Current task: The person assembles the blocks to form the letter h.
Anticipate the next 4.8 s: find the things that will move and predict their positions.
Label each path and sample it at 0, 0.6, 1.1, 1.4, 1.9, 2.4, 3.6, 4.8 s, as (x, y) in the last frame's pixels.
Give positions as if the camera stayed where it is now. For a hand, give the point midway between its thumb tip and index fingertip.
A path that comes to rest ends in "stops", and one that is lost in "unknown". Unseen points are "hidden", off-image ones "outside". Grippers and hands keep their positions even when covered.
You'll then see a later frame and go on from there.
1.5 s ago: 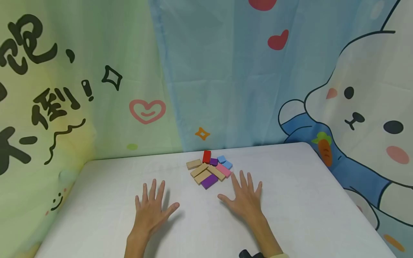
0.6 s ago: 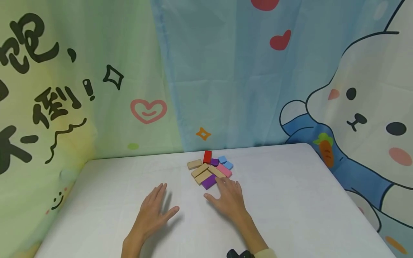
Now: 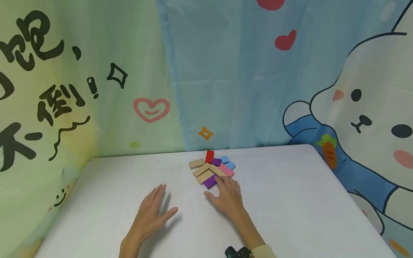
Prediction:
purple rectangular block: (211, 182) (211, 182) (210, 182) (211, 182) (202, 182) (180, 191) (160, 209) (160, 209)
right hand: (215, 183) (216, 182) (216, 181) (216, 178) (207, 181) (187, 189) (167, 206) (201, 182)

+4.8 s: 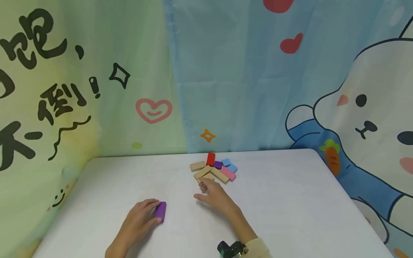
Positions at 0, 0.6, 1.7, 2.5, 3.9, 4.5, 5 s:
short plain wooden block: (206, 178) (206, 178) (205, 180) (205, 181) (168, 193) (162, 193) (162, 193)
right hand: (202, 185) (220, 174) (211, 179) (211, 181) (175, 191) (170, 194) (171, 193)

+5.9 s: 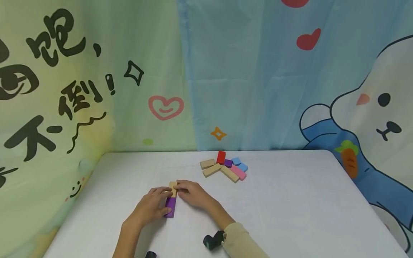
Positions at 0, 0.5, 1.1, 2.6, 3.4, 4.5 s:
short plain wooden block: (207, 163) (207, 163) (207, 163) (203, 166) (184, 168) (175, 174)
right hand: (182, 188) (204, 174) (211, 165) (209, 166) (190, 168) (181, 176)

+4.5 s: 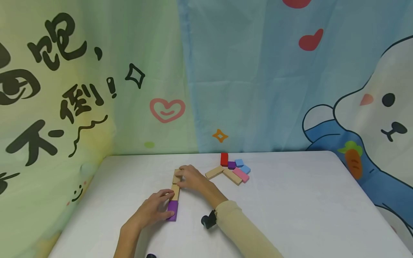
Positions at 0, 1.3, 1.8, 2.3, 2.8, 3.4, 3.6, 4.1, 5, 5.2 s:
right hand: (182, 178) (183, 180) (183, 181) (184, 180) (185, 176) (230, 161) (241, 168) (245, 176) (246, 172) (241, 169)

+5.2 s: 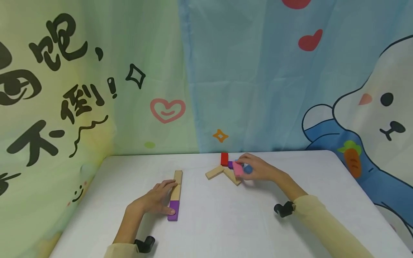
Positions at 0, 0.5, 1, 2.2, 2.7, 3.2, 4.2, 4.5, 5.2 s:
pink rectangular block: (238, 170) (227, 169) (201, 166) (179, 164) stops
right hand: (241, 169) (231, 168) (206, 165) (185, 166) (186, 167) (186, 167) (213, 175) (230, 178) (236, 176)

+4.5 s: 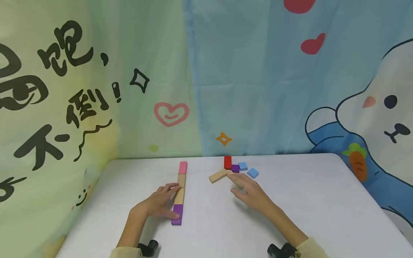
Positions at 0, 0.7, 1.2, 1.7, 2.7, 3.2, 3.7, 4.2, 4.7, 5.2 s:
long plain wooden block: (234, 178) (234, 178) (234, 178) (236, 182) (233, 183) (213, 208) (213, 210) stops
right hand: (234, 181) (240, 179) (239, 179) (239, 180) (235, 182) (216, 206) (215, 207) (216, 210) (217, 202) (225, 181)

